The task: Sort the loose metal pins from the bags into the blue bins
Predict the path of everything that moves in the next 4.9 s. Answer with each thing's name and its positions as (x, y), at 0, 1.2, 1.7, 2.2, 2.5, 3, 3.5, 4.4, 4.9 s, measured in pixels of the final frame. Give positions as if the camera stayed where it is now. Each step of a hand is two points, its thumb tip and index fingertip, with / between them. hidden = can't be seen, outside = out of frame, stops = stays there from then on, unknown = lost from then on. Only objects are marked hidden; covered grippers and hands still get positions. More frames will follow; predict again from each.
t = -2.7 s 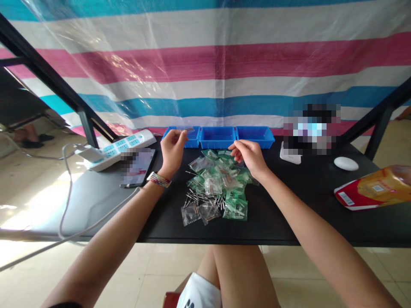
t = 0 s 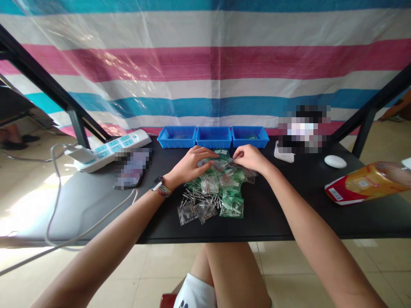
small clear plastic bag: (230, 163) (214, 153) (180, 136) (180, 136) (180, 136) (180, 136) hidden hidden hidden
small clear plastic bag: hidden hidden hidden (216, 152) (214, 155) (215, 152) (181, 132) (181, 136) (181, 136)
small green bag of pins: hidden hidden hidden hidden hidden hidden hidden (215, 158) (222, 139)
left hand: (214, 163)/(220, 160) (209, 152)/(212, 147) (174, 128)/(172, 124) (203, 152)/(209, 137) (210, 158)/(215, 155) (207, 157)/(218, 151) (183, 131)/(181, 126) (209, 158)/(215, 156) (206, 153)/(206, 162)
right hand: (237, 161)/(235, 160) (218, 149)/(218, 153) (226, 172)/(213, 169) (221, 151)/(219, 148) (216, 150)/(214, 147) (216, 152)/(217, 149) (220, 173)/(212, 171) (220, 147)/(219, 149) (226, 143)/(229, 146)

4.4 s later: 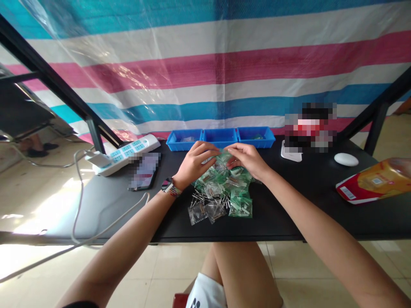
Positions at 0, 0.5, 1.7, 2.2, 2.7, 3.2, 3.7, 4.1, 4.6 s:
small green bag of pins: (223, 159) (229, 140) (258, 136) (258, 136) (258, 136) hidden hidden hidden hidden
small green bag of pins: hidden hidden (225, 155) (222, 151) (221, 152) (242, 132) (258, 136) stops
small green bag of pins: hidden hidden hidden hidden hidden hidden (222, 162) (222, 157) (224, 154)
left hand: (216, 159)/(222, 156) (214, 155)/(214, 163) (217, 157)/(221, 145) (219, 155)/(213, 162) (217, 153)/(216, 155) (214, 158)/(219, 158) (215, 159)/(219, 159) (218, 156)/(220, 148) (212, 156)/(224, 146)
right hand: (227, 148)/(226, 150) (232, 144)/(235, 146) (228, 149)/(227, 150) (225, 151)/(228, 150) (227, 147)/(226, 150) (241, 133)/(244, 141) (229, 159)/(225, 155) (221, 159)/(223, 157) (226, 149)/(226, 147)

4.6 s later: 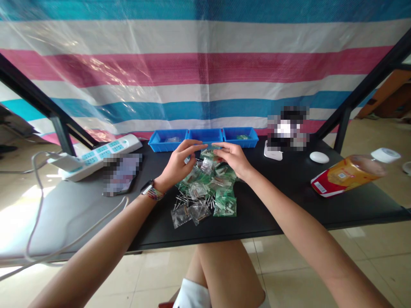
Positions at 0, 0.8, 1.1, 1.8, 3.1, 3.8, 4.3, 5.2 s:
small green bag of pins: (209, 155) (215, 140) (238, 137) (238, 137) hidden hidden hidden hidden
small green bag of pins: hidden hidden (215, 161) (216, 156) (239, 137) stops
small clear plastic bag: hidden hidden hidden hidden (207, 169) (208, 167) (208, 156) (198, 145)
left hand: (196, 157)/(208, 147) (197, 149)/(195, 140) (201, 163)/(205, 161) (200, 164)/(206, 164) (203, 168)/(209, 165) (207, 166)/(208, 164) (204, 160)/(209, 157) (194, 149)/(196, 147)
right hand: (210, 150)/(211, 148) (216, 144)/(221, 149) (224, 146)/(223, 148) (220, 156)/(216, 158) (221, 142)/(223, 145) (214, 161)/(214, 166) (208, 153)/(208, 155) (213, 146)/(211, 155)

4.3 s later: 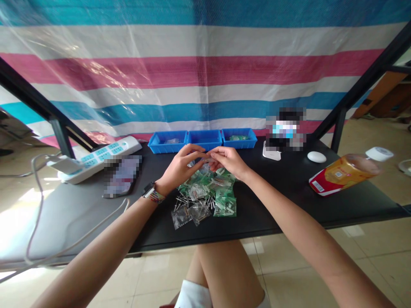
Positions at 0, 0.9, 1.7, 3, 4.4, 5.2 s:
small clear plastic bag: (207, 157) (197, 146) hidden (172, 141) hidden hidden
small clear plastic bag: hidden hidden (207, 169) (207, 155) hidden (171, 141)
small green bag of pins: hidden hidden hidden hidden (221, 168) (208, 159)
left hand: (204, 161)/(208, 158) (194, 150)/(195, 148) (178, 146)/(178, 137) (198, 157)/(204, 148) (174, 142)/(174, 136) (207, 165)/(212, 155)
right hand: (207, 154)/(207, 156) (213, 147)/(210, 156) (208, 168)/(206, 172) (204, 156)/(209, 159) (224, 172)/(215, 169) (205, 154)/(208, 146)

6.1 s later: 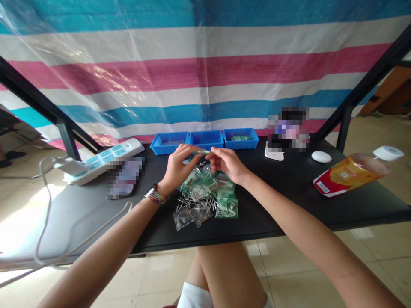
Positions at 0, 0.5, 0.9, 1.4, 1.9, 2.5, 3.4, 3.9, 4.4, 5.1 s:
small green bag of pins: (204, 154) (203, 151) (205, 152) (215, 141) (239, 127) (240, 138) stops
small clear plastic bag: hidden hidden hidden hidden hidden hidden (209, 159) (203, 157) (185, 139) hidden
left hand: (202, 156)/(204, 153) (204, 154)/(202, 150) (201, 153)/(200, 145) (199, 161)/(203, 159) (200, 164)/(205, 164) (198, 166)/(202, 165) (207, 164)/(212, 155) (199, 154)/(204, 145) (186, 142)/(184, 137) (182, 148)/(184, 141)
right hand: (210, 148)/(211, 159) (202, 160)/(208, 160) (204, 157)/(210, 159) (217, 150)/(219, 149) (237, 132)/(241, 132) (217, 158)/(215, 158) (210, 156)/(216, 157) (206, 156)/(210, 159) (201, 169)/(200, 171) (199, 183)/(192, 182)

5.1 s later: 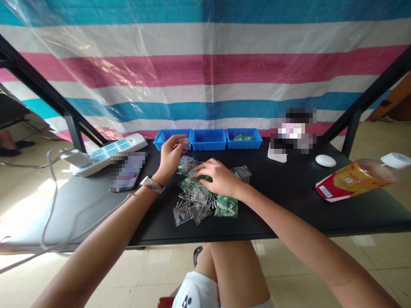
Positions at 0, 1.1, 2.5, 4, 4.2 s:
small clear plastic bag: (200, 185) (206, 154) (179, 140) stops
small green bag of pins: hidden hidden (200, 177) (207, 147) (207, 144)
left hand: (185, 145)/(187, 138) (207, 156)/(201, 160) (177, 138)/(172, 130) (209, 152)/(208, 143) (207, 150)/(203, 137)
right hand: (200, 181)/(193, 180) (211, 148)/(210, 155) (201, 176)/(198, 175) (215, 146)/(215, 149) (210, 153)/(212, 150)

